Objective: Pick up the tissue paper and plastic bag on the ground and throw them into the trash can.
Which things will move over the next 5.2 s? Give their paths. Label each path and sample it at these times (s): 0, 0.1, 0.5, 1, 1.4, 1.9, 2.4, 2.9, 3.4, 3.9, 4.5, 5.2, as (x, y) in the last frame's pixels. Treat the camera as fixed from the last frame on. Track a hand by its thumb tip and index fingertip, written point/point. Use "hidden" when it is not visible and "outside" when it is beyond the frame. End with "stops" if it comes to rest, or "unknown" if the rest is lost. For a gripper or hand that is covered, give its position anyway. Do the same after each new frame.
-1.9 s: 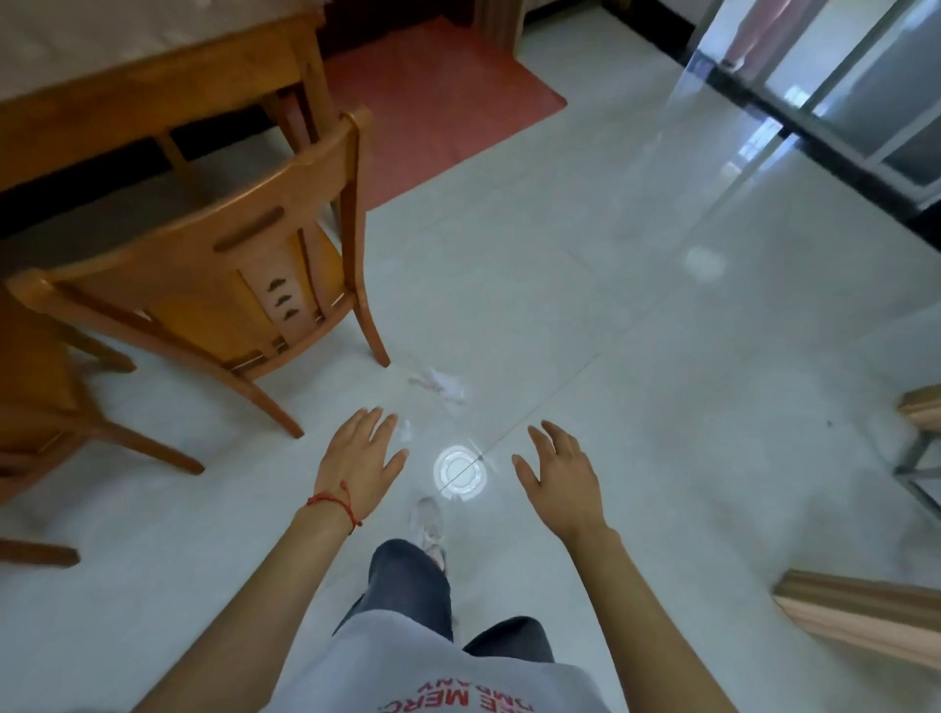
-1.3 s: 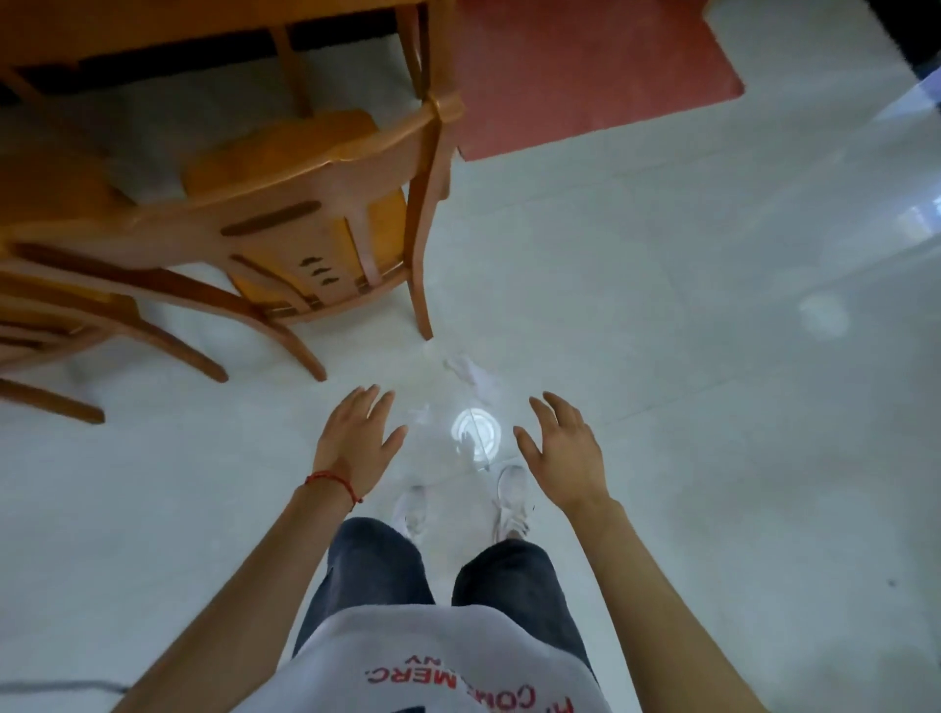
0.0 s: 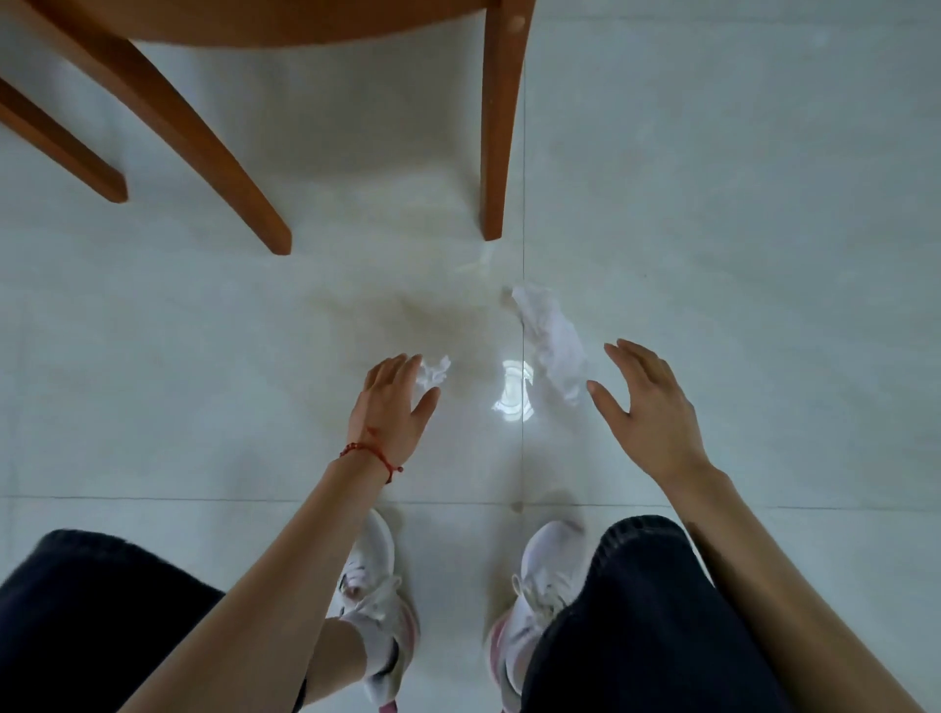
small white crumpled tissue: (434, 373) (434, 373) (437, 369) (448, 359) (462, 353) (442, 350) (396, 353) hidden hidden hidden hidden hidden
clear plastic bag: (550, 338) (550, 338) (550, 338) (550, 338) (547, 338) (538, 342) (594, 309) hidden hidden hidden hidden hidden
left hand: (432, 386)/(417, 353) (431, 381)/(417, 354) (442, 380)/(430, 355) (456, 368)/(453, 367) (469, 358)/(468, 361) (452, 356)/(449, 359) (421, 357)/(411, 366) unknown
right hand: (592, 383)/(607, 346) (579, 381)/(593, 346) (563, 351)/(574, 322) (560, 346)/(582, 316) (541, 341)/(562, 320) (531, 352)/(554, 357) (575, 344)/(627, 355) unknown

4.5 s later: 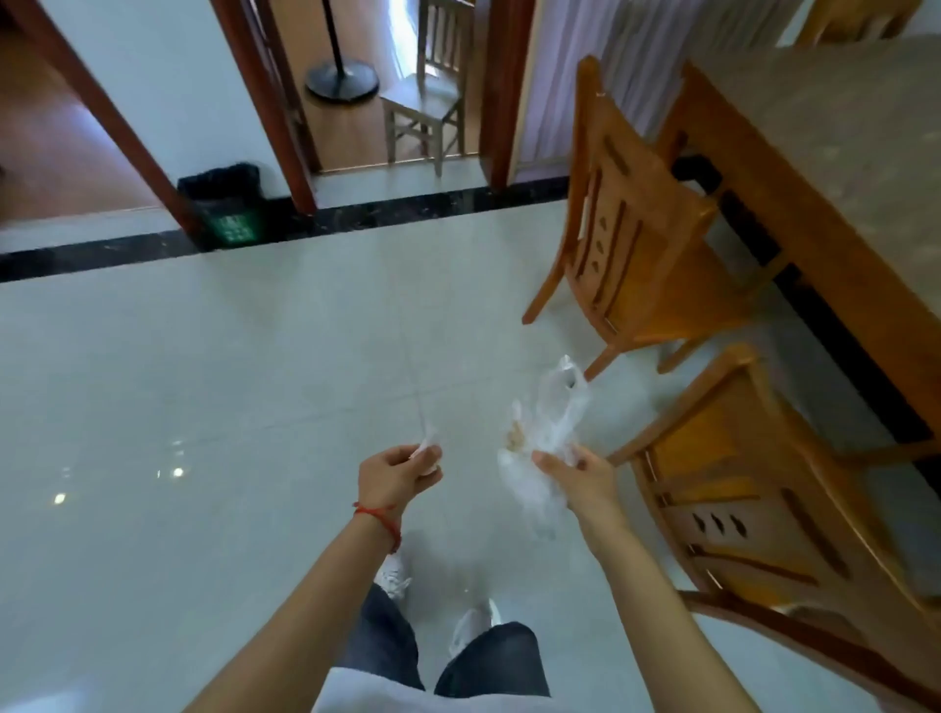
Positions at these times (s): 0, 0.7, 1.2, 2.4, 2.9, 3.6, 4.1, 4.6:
small white crumpled tissue: (428, 442) (152, 400) (125, 296) (63, 74) (97, 50) (154, 106) (178, 119) (180, 119)
clear plastic bag: (541, 444) (267, 374) (233, 273) (155, 75) (175, 54) (206, 101) (217, 115) (209, 125)
left hand: (439, 448)/(437, 450) (164, 401)/(164, 402) (138, 300)/(138, 303) (71, 74)/(72, 80) (103, 52)/(105, 58) (161, 111)/(160, 111) (183, 121)/(183, 124) (167, 127)/(165, 133)
right hand: (533, 456)/(543, 465) (267, 388)/(272, 387) (227, 280)/(242, 288) (150, 82)/(162, 91) (171, 55)/(184, 67) (204, 107)/(210, 113) (215, 121)/(222, 130) (208, 128)/(214, 135)

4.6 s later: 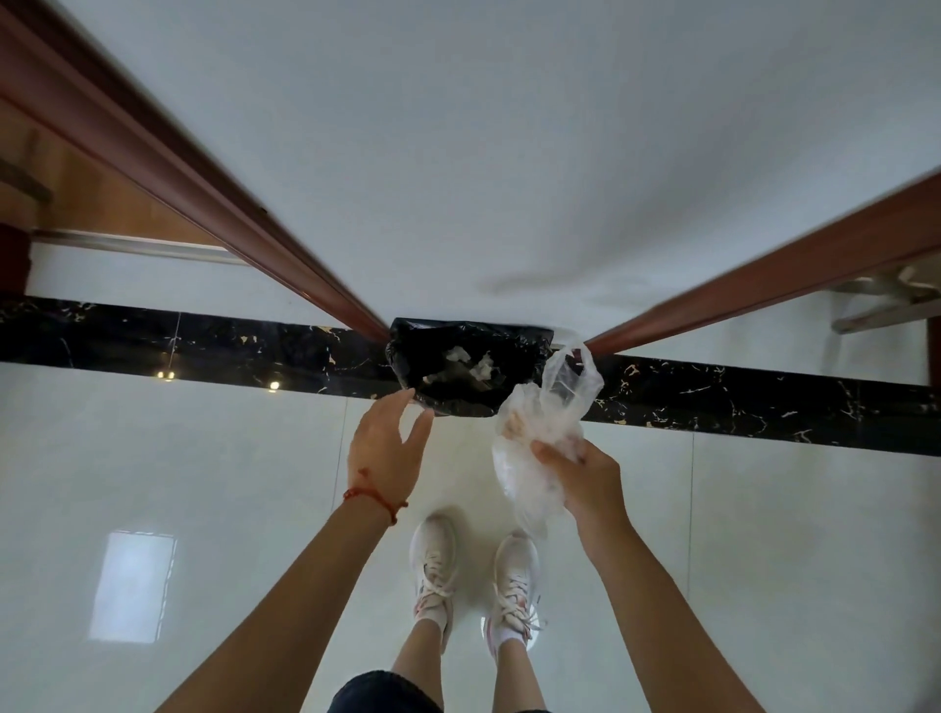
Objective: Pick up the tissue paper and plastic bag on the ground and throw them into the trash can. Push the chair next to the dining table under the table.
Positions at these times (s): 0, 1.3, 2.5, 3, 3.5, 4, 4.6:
clear plastic bag: (540, 434) (461, 403) hidden hidden hidden hidden hidden
left hand: (427, 410)/(412, 390) (411, 503)/(388, 459) unknown
right hand: (534, 442)/(540, 451) (549, 467)/(578, 404) outside unknown

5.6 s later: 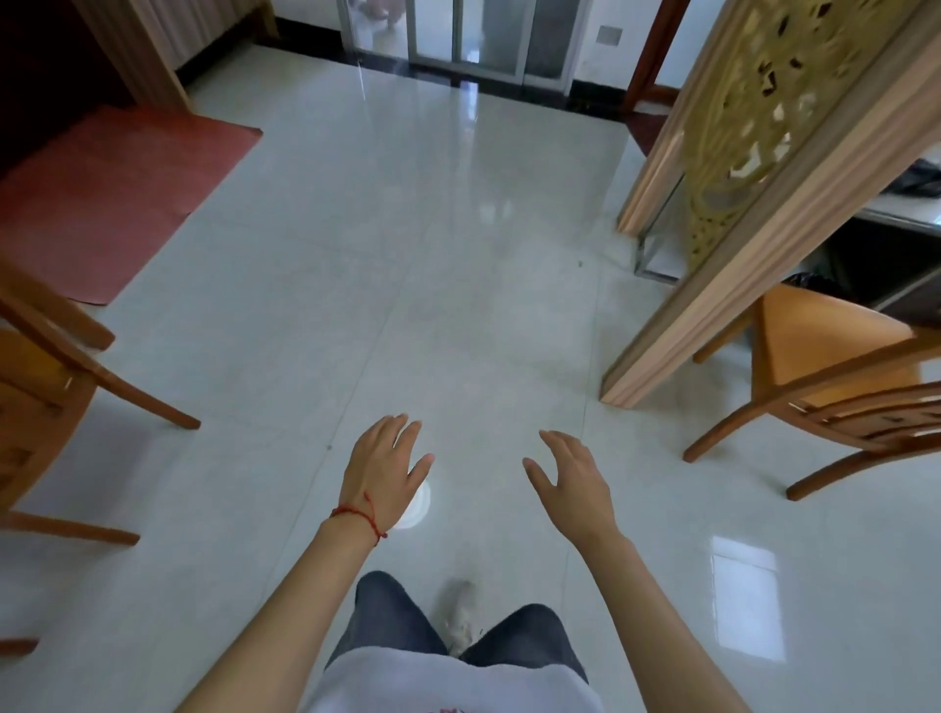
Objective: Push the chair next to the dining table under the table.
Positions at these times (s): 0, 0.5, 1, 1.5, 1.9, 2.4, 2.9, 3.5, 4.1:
left hand: (428, 453)/(410, 424) (442, 280)/(431, 262) (422, 190)/(408, 189) (360, 149)/(341, 159) (294, 144)/(283, 171) (172, 108)/(159, 132) (128, 103)/(117, 129) (132, 160)/(116, 184) (79, 232)/(53, 262)
right hand: (529, 456)/(543, 425) (509, 286)/(521, 272) (480, 185)/(487, 177) (404, 117)/(399, 111) (331, 115)/(321, 112) (213, 83)/(207, 81) (147, 69)/(133, 70) (106, 116)/(83, 128) (54, 178)/(26, 187)

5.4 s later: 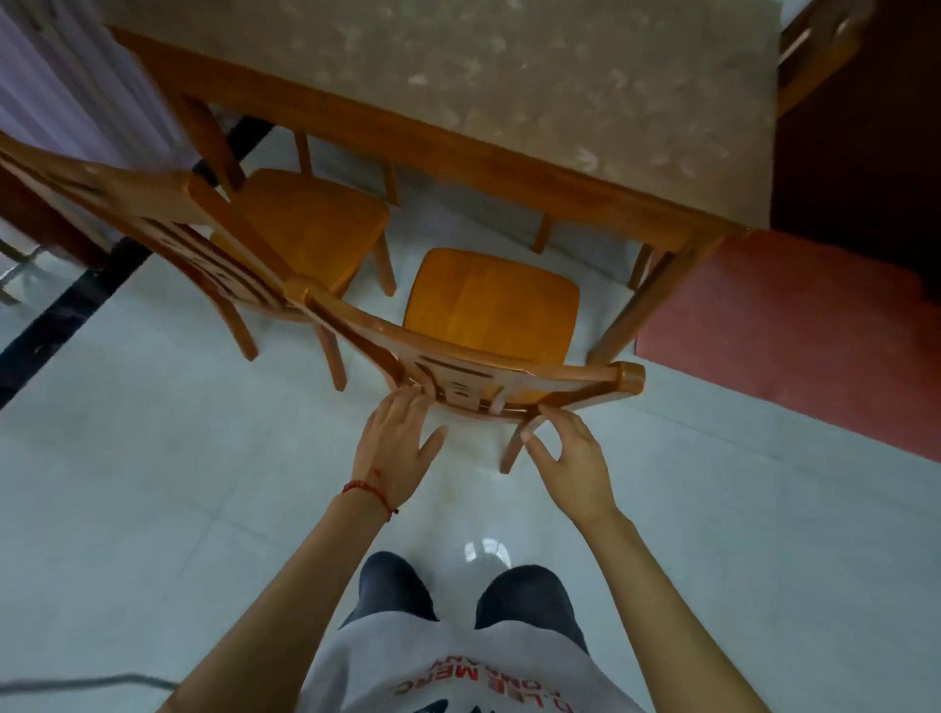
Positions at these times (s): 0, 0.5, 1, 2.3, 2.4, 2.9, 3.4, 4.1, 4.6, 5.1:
wooden dining chair: (478, 353) (478, 353) (478, 352) (501, 297) (505, 293) (515, 274) (523, 264) (527, 261) (525, 251) (525, 251)
left hand: (446, 423)/(427, 408) (394, 356)/(403, 365) (407, 322)/(397, 345) (460, 207)/(448, 237) (468, 195)/(458, 223) (494, 147)/(482, 175) (509, 117)/(498, 140) (510, 115)/(496, 137) (474, 163)/(457, 146) (352, 225)/(328, 213)
right hand: (526, 435)/(536, 410) (517, 379)/(532, 381) (515, 349)/(508, 372) (556, 232)/(547, 261) (561, 220)/(553, 244) (578, 168)/(568, 193) (589, 138)/(577, 172) (591, 136)/(583, 154) (559, 170)/(566, 169) (414, 221)/(425, 199)

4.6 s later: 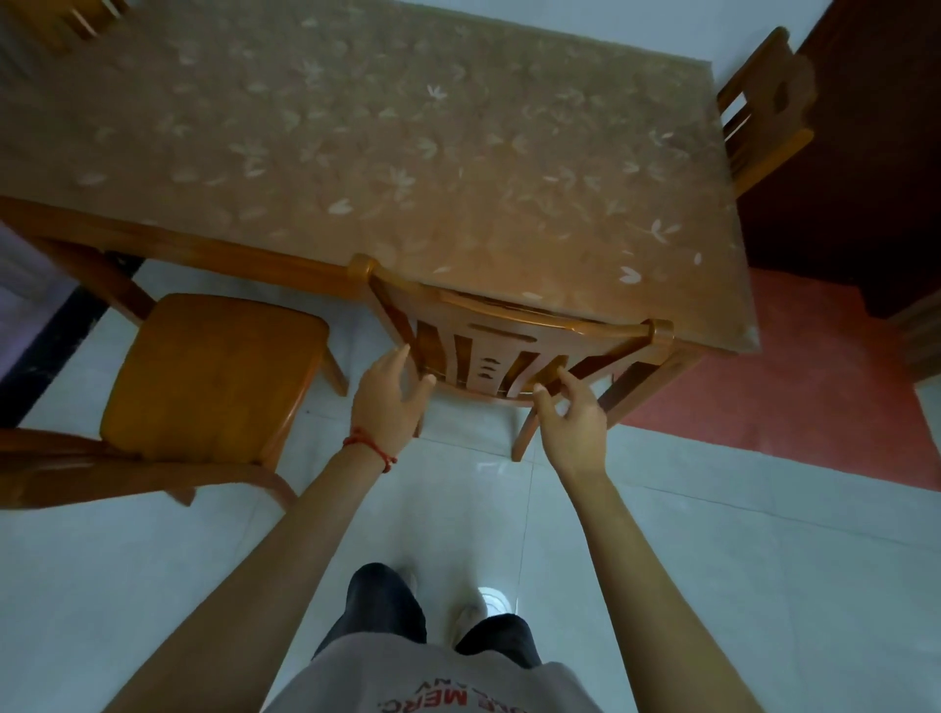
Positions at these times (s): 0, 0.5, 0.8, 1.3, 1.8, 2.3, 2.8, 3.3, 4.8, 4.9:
wooden dining chair: (191, 412) (191, 412) (191, 412) (191, 412) (191, 412) (191, 412) (191, 412) (191, 412) (196, 361) (199, 357)
left hand: (430, 377)/(406, 347) (277, 518)/(241, 494) (112, 667)/(57, 651) outside outside outside outside outside outside outside
right hand: (540, 382)/(547, 367) (362, 494)/(373, 443) (205, 602)/(215, 527) outside outside outside outside outside outside outside

